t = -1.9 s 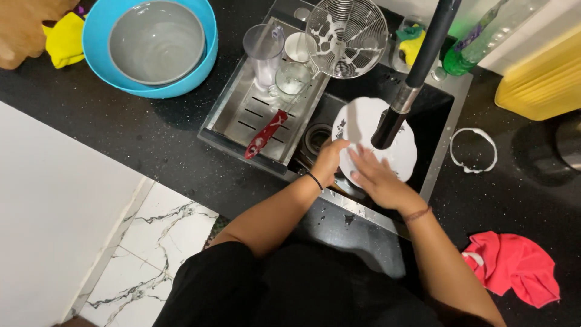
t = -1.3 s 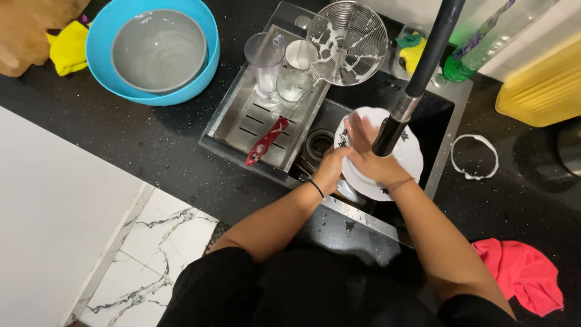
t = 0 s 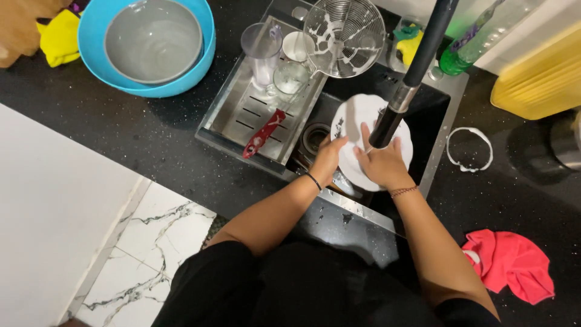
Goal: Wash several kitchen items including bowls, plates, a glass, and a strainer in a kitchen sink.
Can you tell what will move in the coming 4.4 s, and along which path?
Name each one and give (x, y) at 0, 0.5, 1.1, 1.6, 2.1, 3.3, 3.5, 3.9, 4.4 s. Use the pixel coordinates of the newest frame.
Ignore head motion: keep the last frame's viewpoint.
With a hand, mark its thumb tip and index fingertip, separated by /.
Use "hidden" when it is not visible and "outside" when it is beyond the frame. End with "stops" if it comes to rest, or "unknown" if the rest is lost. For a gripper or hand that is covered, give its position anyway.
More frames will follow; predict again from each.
white plate with black floral pattern: (370, 142) (372, 144) (379, 154) (364, 139) (369, 149) (380, 167) (386, 159) (397, 148) (373, 142)
left hand: (345, 138)/(350, 132) (346, 140)/(352, 140) (351, 142)/(357, 139) (339, 133)/(343, 129) (354, 140)/(345, 133) (378, 129)/(382, 115) (354, 122)/(352, 119) (362, 125)/(363, 126) (338, 116)/(347, 117)
right hand: (355, 150)/(365, 124) (349, 149)/(366, 118) (357, 137)/(366, 108) (354, 201)/(356, 165) (382, 171)/(379, 168) (421, 166)/(409, 162) (435, 164)/(423, 159) (449, 162)/(434, 151) (412, 157)/(403, 146)

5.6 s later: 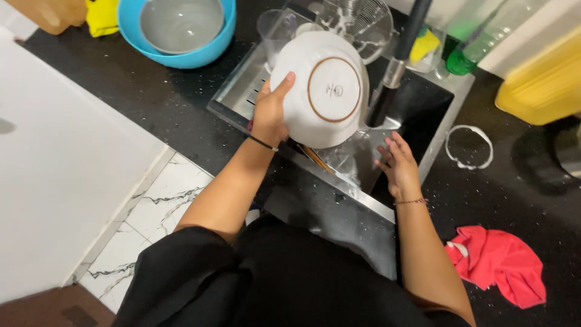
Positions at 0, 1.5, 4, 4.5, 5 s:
white plate with black floral pattern: (320, 89) (193, 40) (186, 41) stops
wire strainer with red handle: (356, 25) (356, 25) (356, 25) (356, 25) (367, 41)
left hand: (292, 75)/(293, 68) (176, 52)/(164, 54) (382, 134)/(391, 134) (379, 135)/(385, 136) (307, 121)/(303, 101)
right hand: (393, 143)/(393, 133) (283, 141)/(297, 124) (453, 50)/(454, 56) unknown

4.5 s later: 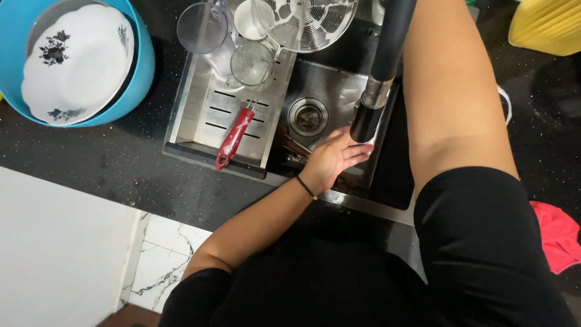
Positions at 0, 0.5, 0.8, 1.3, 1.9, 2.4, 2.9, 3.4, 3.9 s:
wire strainer with red handle: (301, 16) (304, 10) (301, 8) (322, 77) (342, 131) (342, 140) (346, 153) (333, 156) (326, 148)
left hand: (349, 133)/(359, 127) (251, 155)/(238, 134) (233, 150)/(222, 132) (222, 225)/(216, 209) (224, 255)/(221, 236) (216, 230)/(226, 220) (209, 225)/(219, 213) (201, 219)/(214, 212) (190, 220)/(204, 212)

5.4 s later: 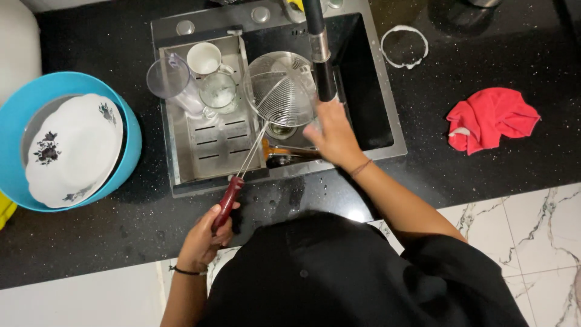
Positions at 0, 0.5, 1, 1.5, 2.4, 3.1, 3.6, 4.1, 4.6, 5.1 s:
wire strainer with red handle: (281, 92) (301, 106) (301, 117) (302, 107) (336, 97) (304, 116) (293, 103) (290, 102) (309, 112) (322, 99)
left hand: (217, 206)/(236, 205) (226, 207)/(245, 210) (223, 214)/(240, 216) (224, 209)/(240, 210) (255, 175)/(269, 182) (220, 211)/(236, 213) (218, 206)/(240, 209) (221, 208)/(238, 207) (232, 211)/(231, 193) (243, 208)/(238, 186)
right hand: (304, 131)/(317, 92) (304, 137)/(317, 96) (309, 121)/(314, 91) (292, 140)/(289, 108) (313, 137)/(311, 109) (298, 111)/(299, 84) (314, 108)/(320, 92) (322, 105)/(327, 86) (331, 98)/(328, 95) (361, 117)/(317, 112)

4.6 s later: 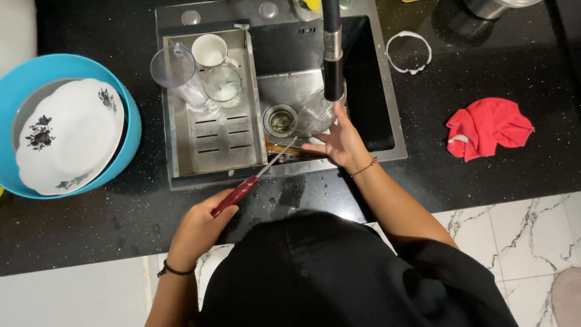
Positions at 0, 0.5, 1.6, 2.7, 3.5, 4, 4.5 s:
wire strainer with red handle: (317, 114) (332, 102) (388, 57) outside outside outside outside
left hand: (234, 208)/(234, 190) (246, 206)/(241, 183) (308, 186)/(301, 162) (340, 96)/(332, 89) (339, 98)/(336, 90) (336, 100)/(329, 90) (345, 104)/(334, 98)
right hand: (338, 101)/(333, 100) (366, 122)/(321, 115) (350, 98)/(365, 77) (380, 31)/(420, 0) (372, 43)/(414, 13) (377, 38)/(422, 10) (384, 46)/(420, 23)

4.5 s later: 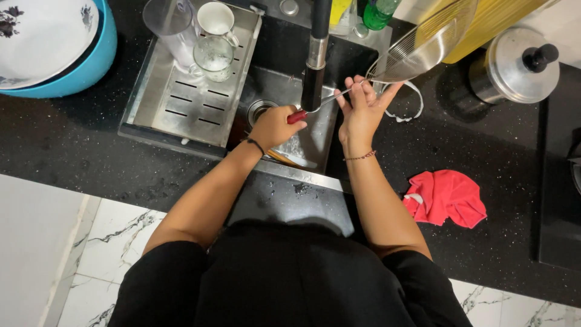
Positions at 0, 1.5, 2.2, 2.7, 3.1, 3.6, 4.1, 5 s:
wire strainer with red handle: (422, 44) (300, 100) (303, 118) (281, 124) (257, 84) (218, 64) outside outside
left hand: (304, 126)/(298, 117) (204, 138)/(197, 129) (198, 164)/(189, 153) (196, 164)/(191, 172) (187, 160)/(191, 166) (126, 166)/(133, 162) outside outside
right hand: (357, 86)/(401, 79) (278, 152)/(268, 139) (300, 140)/(311, 142) (305, 142)/(309, 139) (305, 146)/(305, 140) (302, 148)/(304, 142) (290, 157)/(292, 149) (170, 86)/(167, 56)

